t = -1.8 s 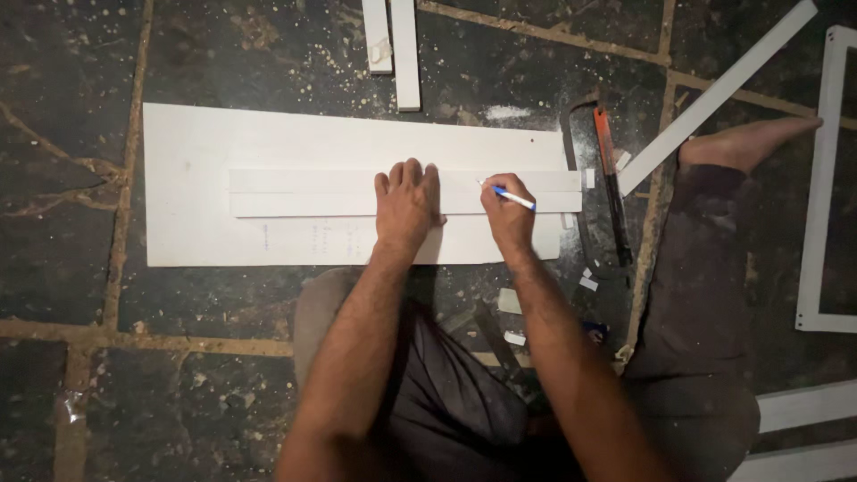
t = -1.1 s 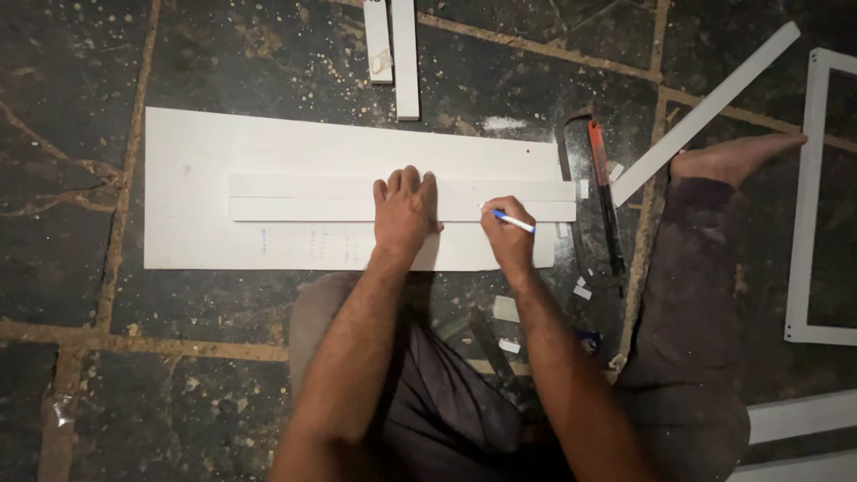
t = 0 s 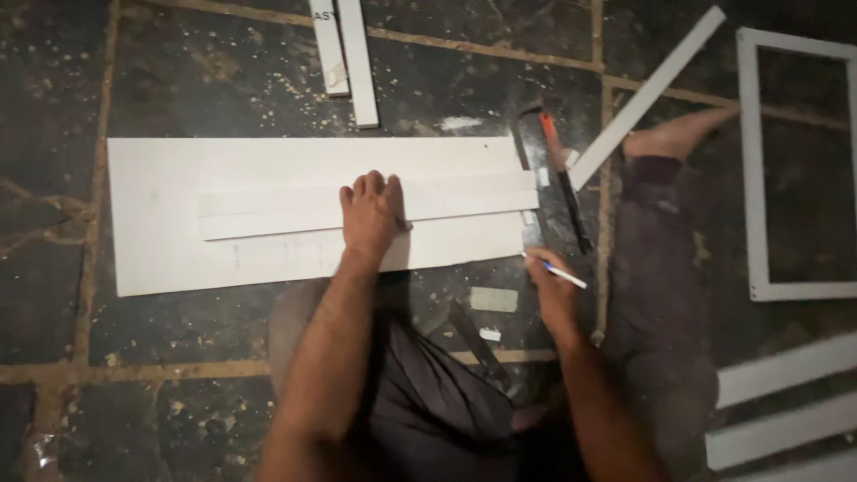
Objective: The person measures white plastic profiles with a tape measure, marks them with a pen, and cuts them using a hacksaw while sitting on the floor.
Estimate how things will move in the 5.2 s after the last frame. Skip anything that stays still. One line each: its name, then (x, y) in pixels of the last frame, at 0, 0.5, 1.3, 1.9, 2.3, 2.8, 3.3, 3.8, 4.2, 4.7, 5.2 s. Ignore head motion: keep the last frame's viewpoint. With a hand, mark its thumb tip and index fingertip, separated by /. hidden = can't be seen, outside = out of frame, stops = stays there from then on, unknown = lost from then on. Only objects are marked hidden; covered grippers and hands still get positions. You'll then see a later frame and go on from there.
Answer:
blue and white pen: (557, 272) (485, 218) (472, 199) (477, 212) (471, 215) (496, 212) (547, 306) (532, 306) (541, 312) (560, 315) (515, 429)
blue tape measure: (564, 327) (564, 327) (564, 327) (564, 327) (564, 327) (564, 327) (564, 327) (564, 327) (571, 334) (579, 342) (503, 430)
left hand: (405, 228)/(393, 180) (404, 233)/(390, 176) (403, 228)/(388, 177) (403, 228)/(387, 176) (401, 227)/(385, 176) (400, 227)/(385, 175) (405, 223)/(382, 167) (385, 237)/(395, 222) (426, 316)/(414, 308) (437, 338)/(428, 313) (485, 411)/(483, 403)
right hand: (530, 262)/(528, 256) (463, 216)/(465, 209) (451, 194)/(451, 191) (457, 207)/(457, 205) (451, 210)/(453, 206) (475, 208)/(473, 206) (531, 303)/(530, 291) (514, 315)/(521, 292) (523, 321)/(530, 302) (542, 332)/(551, 313) (482, 450)/(491, 410)

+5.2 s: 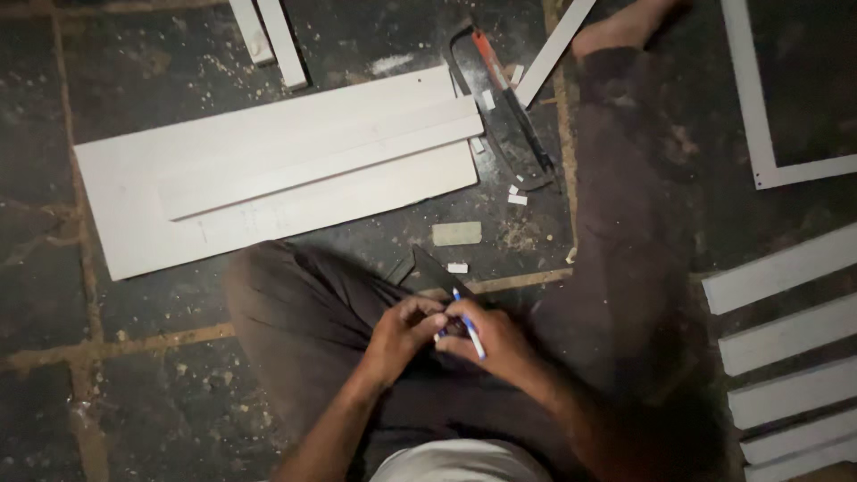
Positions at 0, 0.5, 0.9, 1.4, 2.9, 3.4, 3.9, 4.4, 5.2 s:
blue and white pen: (470, 327) (463, 313) (500, 198) (493, 130) (463, 140) (465, 144) (459, 138) (460, 122) (452, 128)
blue tape measure: (455, 328) (448, 318) (478, 176) (469, 124) (470, 135) (469, 138) (462, 137) (455, 137) (446, 137)
left hand: (440, 316)/(442, 310) (430, 313)/(418, 312) (173, 251)/(171, 258) (134, 218)/(135, 227) (149, 211)/(128, 202) (437, 177)/(434, 154) (457, 190)/(437, 144) (452, 193)/(433, 147) (449, 189)/(433, 141)
right hand: (439, 348)/(446, 314) (437, 333)/(438, 303) (481, 199)/(486, 193) (469, 137)/(483, 131) (450, 139)/(448, 135) (453, 145)/(451, 142) (441, 141)/(446, 135) (435, 134)/(437, 128) (436, 141)/(437, 135)

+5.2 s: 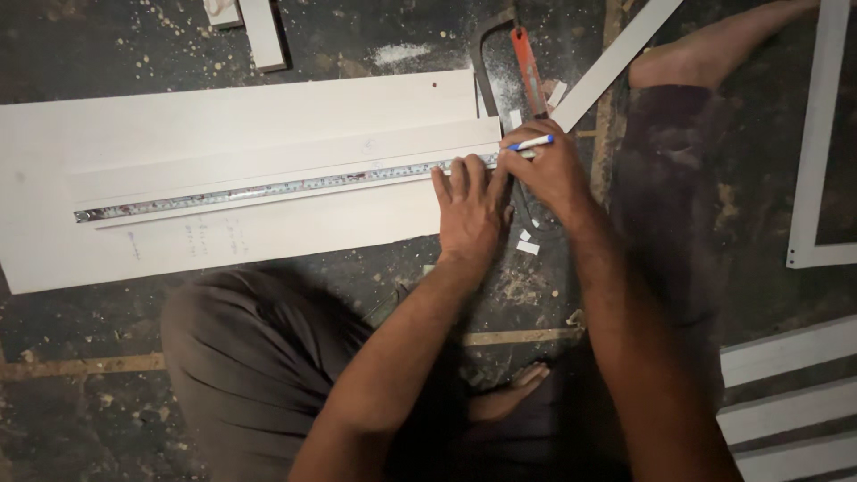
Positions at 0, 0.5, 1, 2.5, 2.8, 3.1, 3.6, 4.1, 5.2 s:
blue and white pen: (529, 143) (530, 141) (534, 143) (538, 273) (519, 290) (502, 304) (511, 258) (512, 260) (567, 140)
blue tape measure: (522, 158) (522, 155) (533, 153) (571, 285) (565, 296) stops
dark metal try square: hidden hidden hidden (437, 293) (441, 293) (469, 238) (506, 162) stops
left hand: (507, 211)/(500, 153) (505, 207)/(499, 150) (505, 205)/(502, 147) (412, 294)/(385, 259) (409, 284)/(393, 263) (431, 230)/(424, 210) (475, 123)/(474, 101) (491, 131)/(476, 102) (488, 122)/(480, 97)
right hand: (505, 156)/(507, 147) (504, 153)/(506, 146) (512, 145)/(512, 136) (533, 257)/(548, 243) (507, 276)/(511, 261) (478, 297)/(492, 259) (496, 244)/(523, 214) (494, 243)/(520, 213) (538, 128)/(541, 120)

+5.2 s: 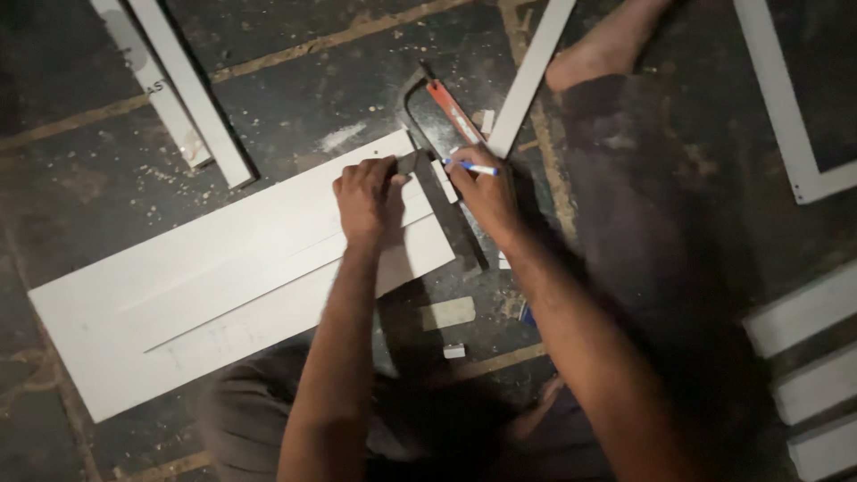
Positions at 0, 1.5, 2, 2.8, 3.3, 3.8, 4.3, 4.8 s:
blue and white pen: (475, 167) (494, 191) (514, 344) stops
dark metal try square: (442, 204) (432, 199) (435, 231) (463, 296) (467, 325) stops
hacksaw with orange and black blade: (458, 134) (458, 134) (458, 134) (458, 134) (458, 134) (474, 146) (486, 132) (462, 147)
small white plastic offcut: (453, 194) (453, 194) (453, 194) (453, 194) (454, 199) (490, 298) stops
left hand: (406, 175)/(393, 158) (398, 166)/(385, 149) (381, 212)/(372, 195) (427, 221)/(386, 164) (424, 219)/(391, 167) (423, 224)/(392, 170) (420, 222)/(389, 169) (411, 220)/(395, 172)
right hand: (450, 166)/(451, 158) (482, 211)/(483, 212) (515, 305)/(534, 296) (474, 331)/(485, 292) (455, 206)/(463, 195) (499, 246)/(506, 214) (522, 216)/(527, 199) (510, 215)/(502, 196)

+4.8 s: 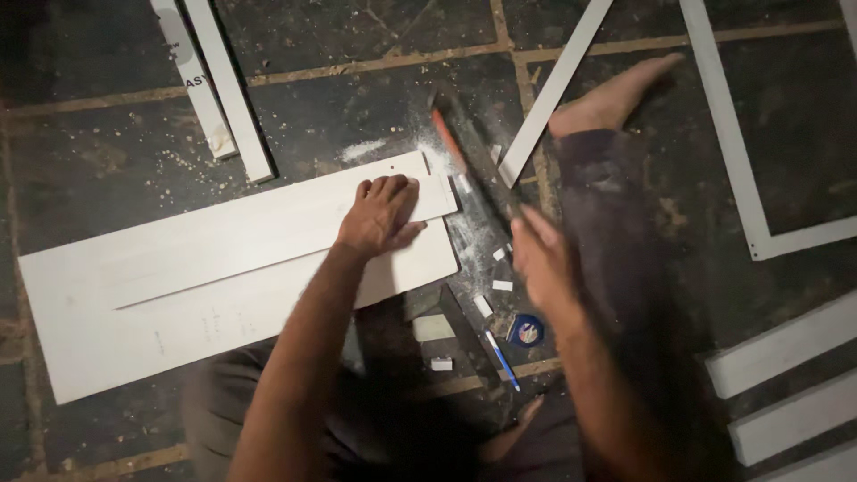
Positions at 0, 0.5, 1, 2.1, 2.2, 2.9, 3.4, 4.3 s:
hacksaw with orange and black blade: (477, 167) (499, 215) (517, 202) (468, 214) (468, 211) (473, 211) (467, 198) (463, 171)
left hand: (421, 227)/(412, 182) (423, 225)/(411, 182) (423, 228)/(413, 182) (427, 227)/(425, 190) stops
right hand: (516, 227)/(509, 212) (510, 294)/(499, 307) (534, 286)/(518, 297) (487, 284)/(489, 259) (486, 285)/(489, 259) (486, 284)/(489, 261) (480, 269)/(483, 247) (473, 227)/(476, 207)

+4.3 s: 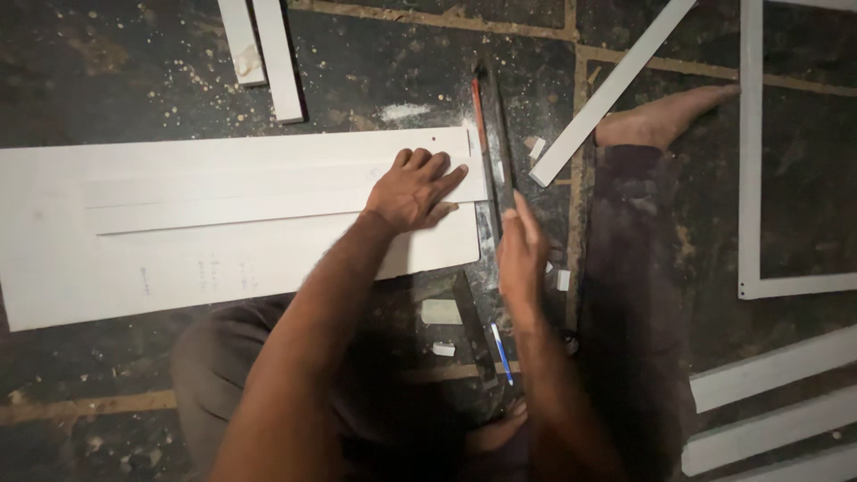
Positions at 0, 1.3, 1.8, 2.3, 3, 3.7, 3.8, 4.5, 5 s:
hacksaw with orange and black blade: (493, 145) (503, 182) (506, 189) (496, 195) (490, 139) (498, 172) (503, 198) (492, 129) (494, 135)
right hand: (509, 216)/(512, 193) (520, 258)/(523, 231) (525, 272)/(529, 247) (517, 276)/(517, 253) (509, 211)/(514, 191) (518, 259)/(521, 238) (520, 274)/(526, 250) (511, 206)/(518, 190) (511, 209)/(517, 190)

